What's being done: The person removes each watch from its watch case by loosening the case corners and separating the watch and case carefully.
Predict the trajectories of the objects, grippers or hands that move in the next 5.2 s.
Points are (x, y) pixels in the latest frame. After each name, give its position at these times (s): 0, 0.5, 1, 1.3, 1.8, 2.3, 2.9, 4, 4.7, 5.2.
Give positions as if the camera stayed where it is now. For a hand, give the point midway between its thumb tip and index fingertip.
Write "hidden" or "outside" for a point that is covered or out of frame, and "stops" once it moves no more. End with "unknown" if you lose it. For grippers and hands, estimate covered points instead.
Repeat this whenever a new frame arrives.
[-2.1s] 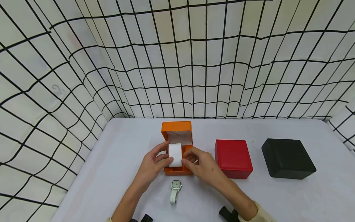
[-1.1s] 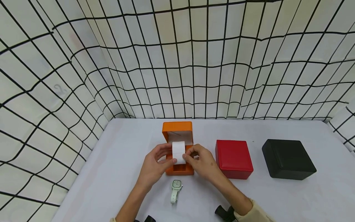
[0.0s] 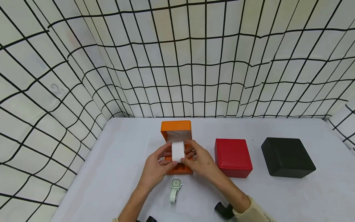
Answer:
left hand: (168, 153) (167, 152) (168, 153) (168, 153) (168, 153) (169, 155) (169, 155) (169, 153) (187, 155) (199, 161)
right hand: (176, 151) (175, 151) (175, 152) (176, 153) (176, 152) (176, 155) (177, 155) (191, 155) (213, 150) (226, 148)

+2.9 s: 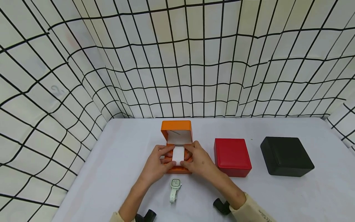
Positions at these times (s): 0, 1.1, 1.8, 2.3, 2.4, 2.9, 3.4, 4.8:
left hand: (169, 155) (169, 153) (186, 155) (198, 160) (200, 162) (207, 165) (212, 165) (214, 163)
right hand: (176, 155) (191, 155) (213, 149) (225, 148) (226, 148) (231, 149) (230, 152) (232, 155)

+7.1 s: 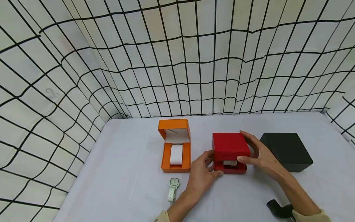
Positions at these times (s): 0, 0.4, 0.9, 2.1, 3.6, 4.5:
red watch case: (230, 153) (230, 152) (230, 151) (230, 148) (229, 145) (230, 145)
right hand: (231, 145) (232, 141) (231, 139) (230, 132) (230, 123) (234, 126)

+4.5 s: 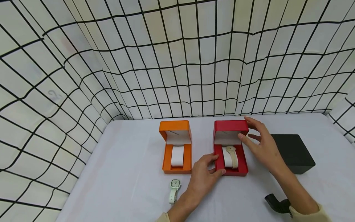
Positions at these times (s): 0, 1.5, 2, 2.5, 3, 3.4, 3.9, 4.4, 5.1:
right hand: (235, 128) (222, 154) (221, 157) (222, 158) (222, 157) (222, 157) (222, 156) (223, 155) (225, 153)

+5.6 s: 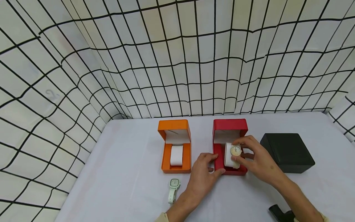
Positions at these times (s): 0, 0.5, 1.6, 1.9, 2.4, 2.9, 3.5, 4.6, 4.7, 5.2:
left hand: (215, 162) (215, 162) (222, 153) (222, 151) (223, 153) (223, 154) (223, 156) stops
right hand: (224, 151) (224, 151) (226, 150) (225, 150) (225, 153) (223, 157) (222, 158) (225, 160) stops

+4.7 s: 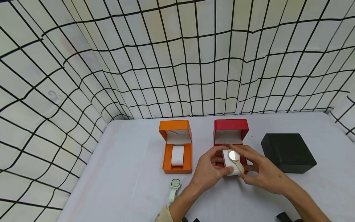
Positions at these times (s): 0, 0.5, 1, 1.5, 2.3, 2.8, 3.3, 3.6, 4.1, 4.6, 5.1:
beige round-faced watch: (235, 157) (235, 158) (237, 157) (237, 156) (239, 159) (239, 158) (241, 157) (242, 158) (243, 156) (246, 156) (249, 154)
right hand: (226, 161) (227, 162) (227, 161) (232, 158) (232, 160) (231, 161) (232, 159) (233, 159) (234, 157) (236, 157) (241, 153)

